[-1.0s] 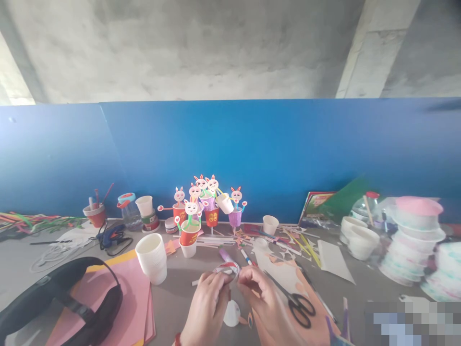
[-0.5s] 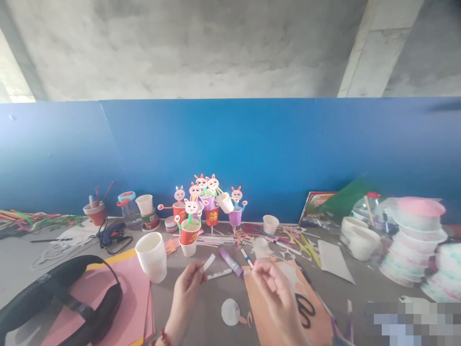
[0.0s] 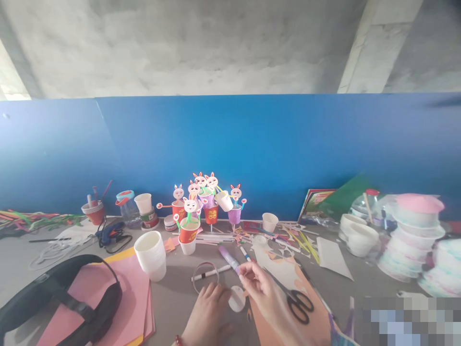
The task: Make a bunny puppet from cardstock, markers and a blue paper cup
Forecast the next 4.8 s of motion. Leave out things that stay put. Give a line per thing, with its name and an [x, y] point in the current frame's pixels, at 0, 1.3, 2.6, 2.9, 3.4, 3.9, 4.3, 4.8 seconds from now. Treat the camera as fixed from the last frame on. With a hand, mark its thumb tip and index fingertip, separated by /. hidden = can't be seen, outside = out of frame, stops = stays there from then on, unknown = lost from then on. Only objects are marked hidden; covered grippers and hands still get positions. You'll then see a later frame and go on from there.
white paper bunny face: [237, 299] [233, 289] [231, 281] [232, 283] [231, 284] [232, 285] [230, 283] [228, 282]
left hand: [230, 329]/[234, 302] [230, 281]/[231, 286] [222, 287]/[229, 292] [223, 288]/[229, 291] [223, 289]/[231, 291] [223, 290]/[232, 293] [229, 295]/[234, 299] [224, 290]/[229, 293]
right hand: [240, 274]/[239, 276] [239, 282]/[239, 264] [239, 283]/[240, 291] [239, 285]/[240, 292] [237, 282]/[235, 290] [237, 283]/[234, 288] [235, 285]/[240, 297] [241, 284]/[235, 275]

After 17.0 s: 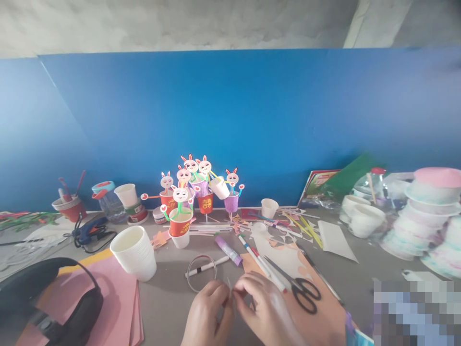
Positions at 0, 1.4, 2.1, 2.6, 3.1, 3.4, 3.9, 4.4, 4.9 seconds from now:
left hand: [227, 297]/[225, 315] [219, 289]/[216, 305] [222, 292]/[223, 305] [222, 296]/[230, 303] [221, 298]/[230, 305] [222, 299]/[231, 308] [221, 299]/[229, 310] stops
right hand: [242, 289]/[240, 301] [242, 292]/[231, 286] [239, 292]/[232, 296] [241, 288]/[234, 295] [242, 290]/[236, 298] [240, 292]/[234, 298] stops

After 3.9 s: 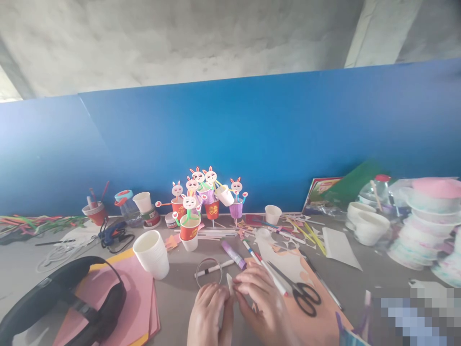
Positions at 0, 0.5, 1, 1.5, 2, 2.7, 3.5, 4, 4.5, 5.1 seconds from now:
white paper bunny face: [230, 284] [230, 284] [229, 285] [228, 287] [229, 285] [232, 284] [236, 289] [225, 290] [229, 297] [219, 293]
left hand: [225, 297]/[232, 306] [225, 296]/[233, 303] [223, 298]/[232, 305] [223, 298]/[232, 304] [223, 299]/[233, 303] [223, 301]/[235, 302] [224, 296]/[229, 309] [218, 291]/[223, 303] [219, 291]/[220, 305] [210, 293]/[210, 301]
right hand: [240, 287]/[237, 297] [240, 289]/[237, 296] [238, 290]/[234, 296] [237, 292]/[234, 298] [239, 292]/[233, 298] [243, 293]/[239, 301] [246, 291]/[248, 300] [246, 279]/[247, 286] [242, 292]/[239, 297] [245, 279]/[244, 282]

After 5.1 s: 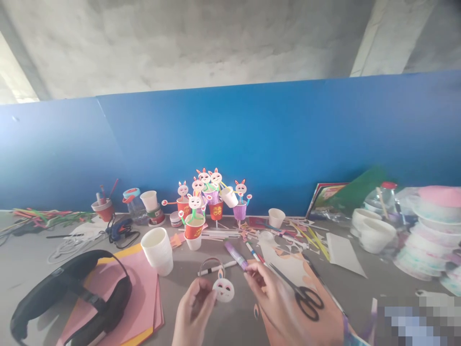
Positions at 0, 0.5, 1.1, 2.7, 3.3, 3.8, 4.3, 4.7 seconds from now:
white paper bunny face: [223, 290] [223, 296] [225, 297] [240, 320] [240, 315] [240, 311] [238, 307] [239, 311]
small paper bunny ear: [256, 311] [256, 311] [256, 312] [253, 308] [252, 309] [252, 309] [246, 288] [248, 292]
left hand: [215, 290]/[214, 298] [216, 292]/[212, 303] [219, 293]/[214, 303] [220, 316]/[229, 329] unknown
right hand: [248, 279]/[247, 282] [269, 319]/[259, 310] [268, 314]/[259, 307] [262, 314]/[265, 325] unknown

